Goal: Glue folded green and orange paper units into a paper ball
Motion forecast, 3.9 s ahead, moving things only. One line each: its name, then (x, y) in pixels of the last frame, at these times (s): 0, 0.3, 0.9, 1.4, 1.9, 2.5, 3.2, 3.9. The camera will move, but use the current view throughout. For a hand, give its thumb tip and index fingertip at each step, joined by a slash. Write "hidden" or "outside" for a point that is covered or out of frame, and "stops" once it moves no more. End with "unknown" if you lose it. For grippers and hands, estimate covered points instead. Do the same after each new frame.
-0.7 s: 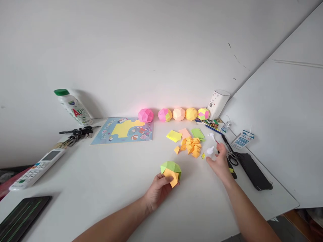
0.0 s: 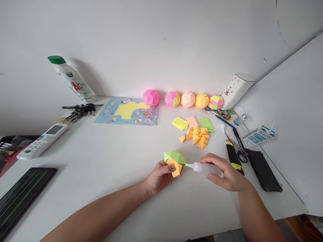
right hand: (208, 175)/(201, 165) (204, 178)/(196, 168) (202, 176)/(195, 165) (202, 176)/(194, 165) (202, 176)/(194, 168) (205, 176)/(203, 165) (205, 174)/(202, 165) (202, 173)/(195, 166)

